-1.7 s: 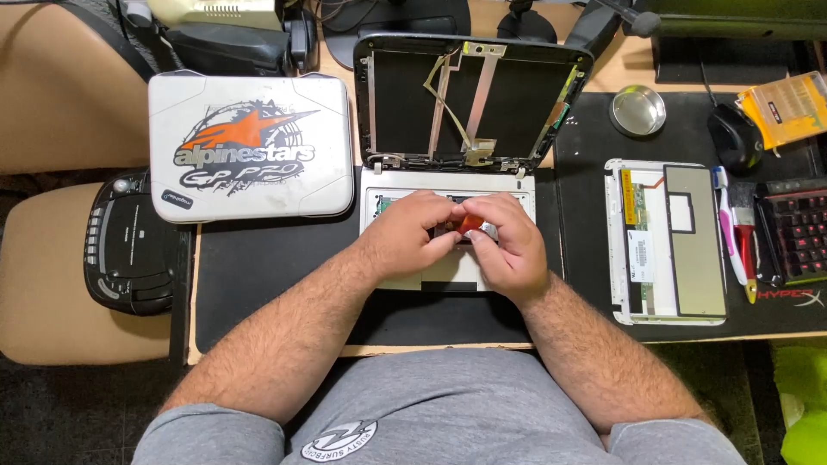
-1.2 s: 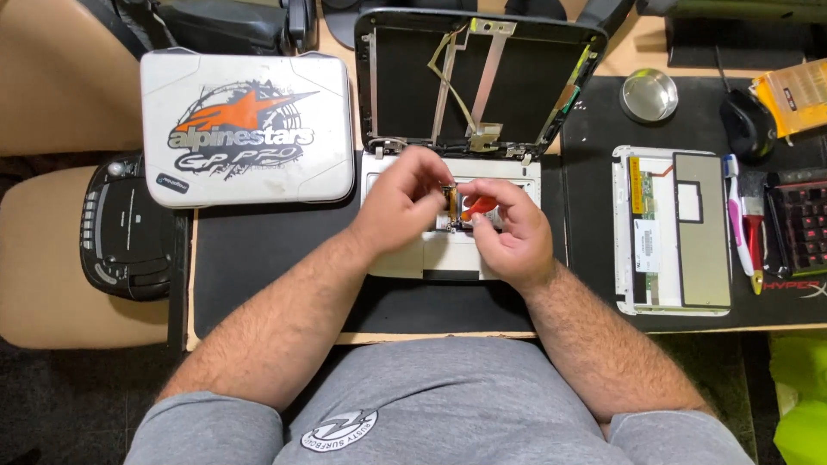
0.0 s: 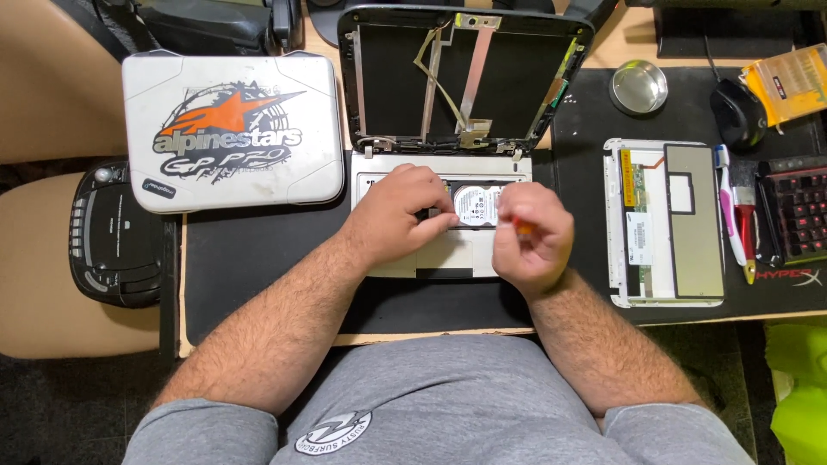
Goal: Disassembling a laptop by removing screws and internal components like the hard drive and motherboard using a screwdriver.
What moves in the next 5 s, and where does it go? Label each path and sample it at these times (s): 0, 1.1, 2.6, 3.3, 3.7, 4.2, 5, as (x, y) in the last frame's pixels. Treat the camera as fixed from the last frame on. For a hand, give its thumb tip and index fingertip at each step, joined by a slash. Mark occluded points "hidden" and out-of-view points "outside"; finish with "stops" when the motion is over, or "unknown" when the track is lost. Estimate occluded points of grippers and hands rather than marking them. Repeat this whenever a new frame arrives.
orange-red screwdriver: (523, 227) (481, 238) (621, 121) (562, 176) (556, 176) (571, 176) (528, 196)
left hand: (456, 216)/(452, 215) (460, 229)/(458, 230) (461, 223)/(461, 218) (456, 232)/(462, 221) stops
right hand: (501, 215)/(513, 209) (458, 227)/(460, 228) (604, 130)/(605, 116) (552, 172)/(554, 158) (543, 174)/(547, 163) (560, 172)/(562, 161) (523, 197)/(518, 194)

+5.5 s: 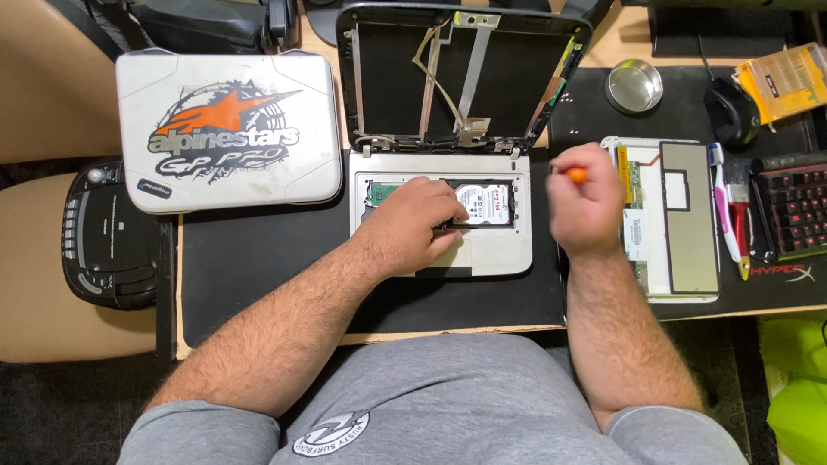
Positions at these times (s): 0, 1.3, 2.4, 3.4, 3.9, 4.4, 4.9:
orange-red screwdriver: (572, 174) (549, 171) (557, 171) (544, 227) (514, 238) (486, 248) (495, 235)
left hand: (462, 235)/(460, 222) (462, 237)/(461, 221) (461, 237)/(460, 221) (471, 232)/(462, 231) (468, 255)/(462, 248) (469, 251)/(466, 237) (464, 235)/(468, 231)
right hand: (558, 168)/(555, 167) (538, 179)/(560, 142) (552, 175)/(564, 145) (523, 225)/(543, 215) (464, 245)/(457, 239) (467, 242)/(461, 235) (470, 226)/(469, 225)

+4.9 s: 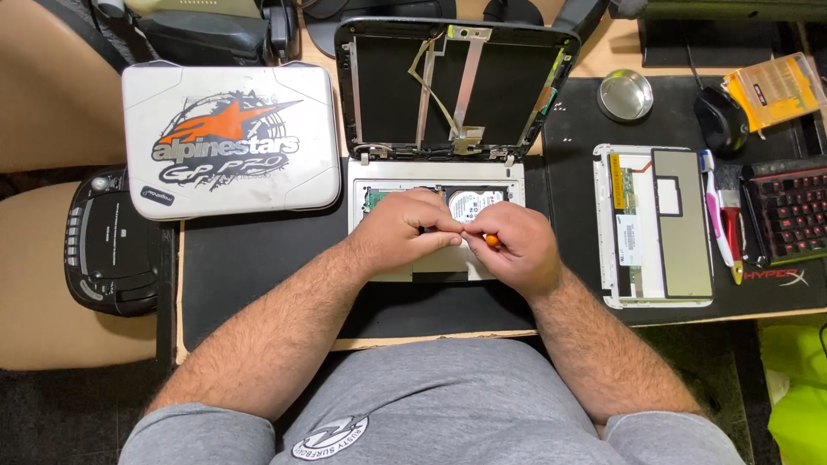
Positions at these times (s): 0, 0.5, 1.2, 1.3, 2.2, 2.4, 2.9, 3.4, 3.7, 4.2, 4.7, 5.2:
orange-red screwdriver: (490, 239) (489, 238) (483, 241) (481, 242) (482, 239) (480, 240) (484, 237) (487, 240) (578, 156) (570, 132) (582, 127) (568, 220)
right hand: (465, 230)/(465, 229) (463, 227)/(464, 227) (463, 234)/(464, 233) (463, 234)/(464, 232) (461, 229)/(465, 231) (463, 235)/(466, 236) (464, 230)/(464, 228) (466, 234)/(466, 234) (560, 159)/(561, 159) (567, 142)/(565, 142) (570, 139)/(570, 132) (564, 219)/(577, 221)

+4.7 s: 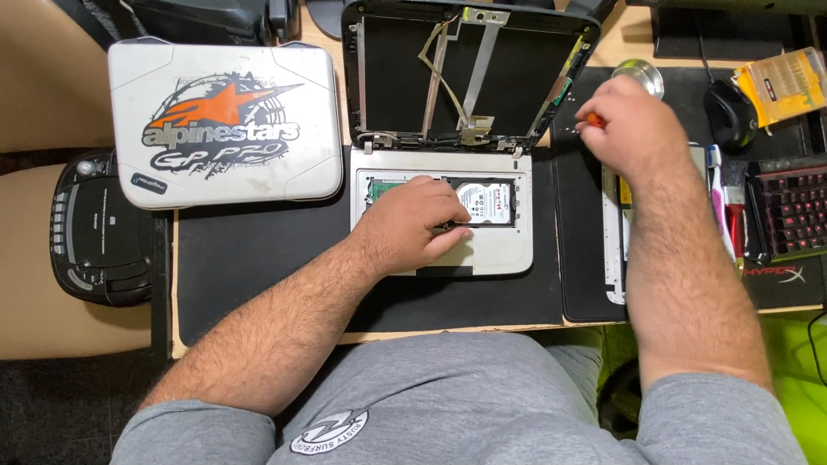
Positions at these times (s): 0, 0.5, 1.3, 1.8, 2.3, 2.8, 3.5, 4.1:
orange-red screwdriver: (593, 119) (580, 216) (563, 213) (562, 215) (560, 216) (554, 216) stops
right hand: (580, 132)/(580, 124) (576, 215)/(589, 218) (555, 208)/(566, 201) (554, 208)/(563, 202) (550, 213)/(558, 205) (545, 215)/(554, 199) (531, 213)/(548, 204) (544, 219)/(553, 210)

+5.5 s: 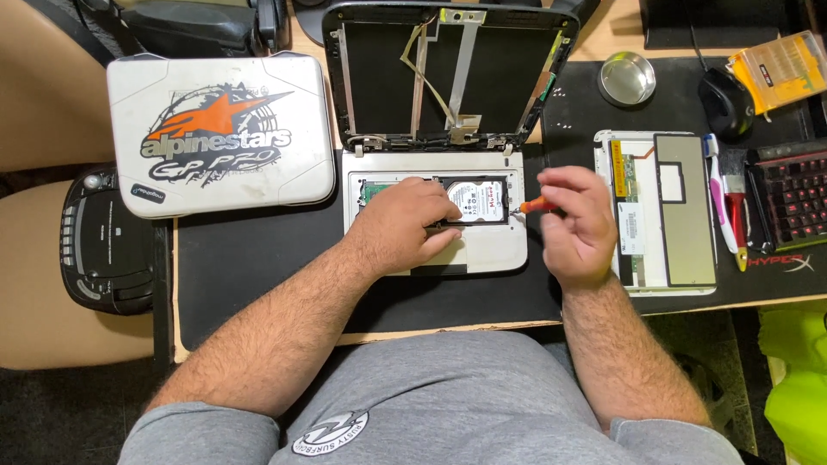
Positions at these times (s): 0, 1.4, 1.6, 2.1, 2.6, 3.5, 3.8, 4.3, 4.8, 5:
orange-red screwdriver: (538, 205) (542, 198) (538, 204) (543, 201) (543, 202) (556, 204) (545, 214) (533, 218) (510, 248) (510, 246)
left hand: (456, 230)/(456, 218) (457, 241)/(458, 221) (457, 241)/(458, 221) (457, 242)/(456, 220) (467, 249)/(467, 227) (466, 239)/(467, 219) (486, 238)/(487, 216) (480, 225)/(479, 219) (486, 239)/(482, 243) (485, 239)/(477, 246)
right hand: (547, 207)/(541, 190) (533, 202)/(553, 179) (524, 203)/(547, 182) (530, 200)/(556, 170) (531, 201)/(548, 178) (546, 203)/(565, 185) (532, 214)/(560, 203) (525, 220)/(552, 208) (485, 239)/(484, 238) (487, 239)/(485, 239)

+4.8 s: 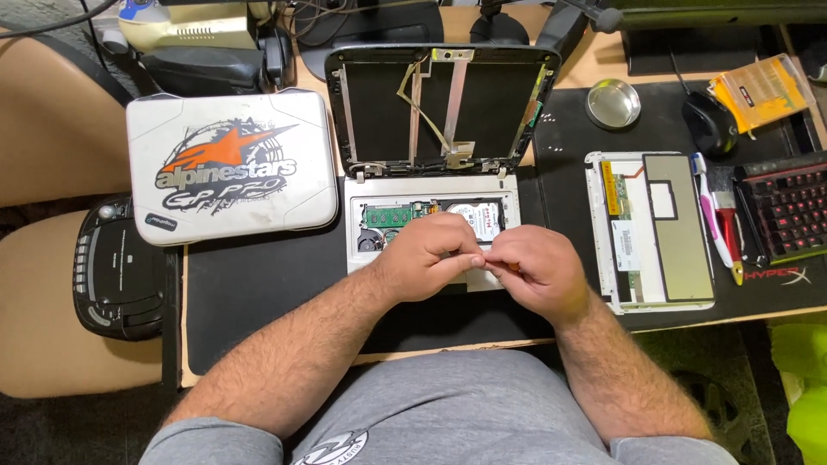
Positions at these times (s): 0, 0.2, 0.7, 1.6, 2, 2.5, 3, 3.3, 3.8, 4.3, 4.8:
orange-red screwdriver: (507, 266) (506, 264) (505, 260) (578, 139) (550, 141) (539, 170) (525, 205) (516, 214) (517, 212) stops
left hand: (483, 259)/(479, 263) (482, 259)/(475, 265) (480, 254)/(479, 250) (477, 264)/(478, 252) (478, 265)/(479, 252) (477, 266)/(480, 253) (444, 233)/(445, 220) (442, 235)/(440, 203) (449, 245)/(440, 202) (385, 205)/(391, 201) (415, 214)/(425, 214)
right hand: (482, 258)/(481, 257) (484, 258)/(482, 258) (484, 248)/(484, 251) (570, 146)/(566, 144) (545, 150)/(544, 152) (547, 149)/(547, 150) (495, 219)/(515, 215) (505, 220)/(515, 235) (494, 219)/(499, 174) (495, 214)/(486, 188) (500, 213)/(490, 190)

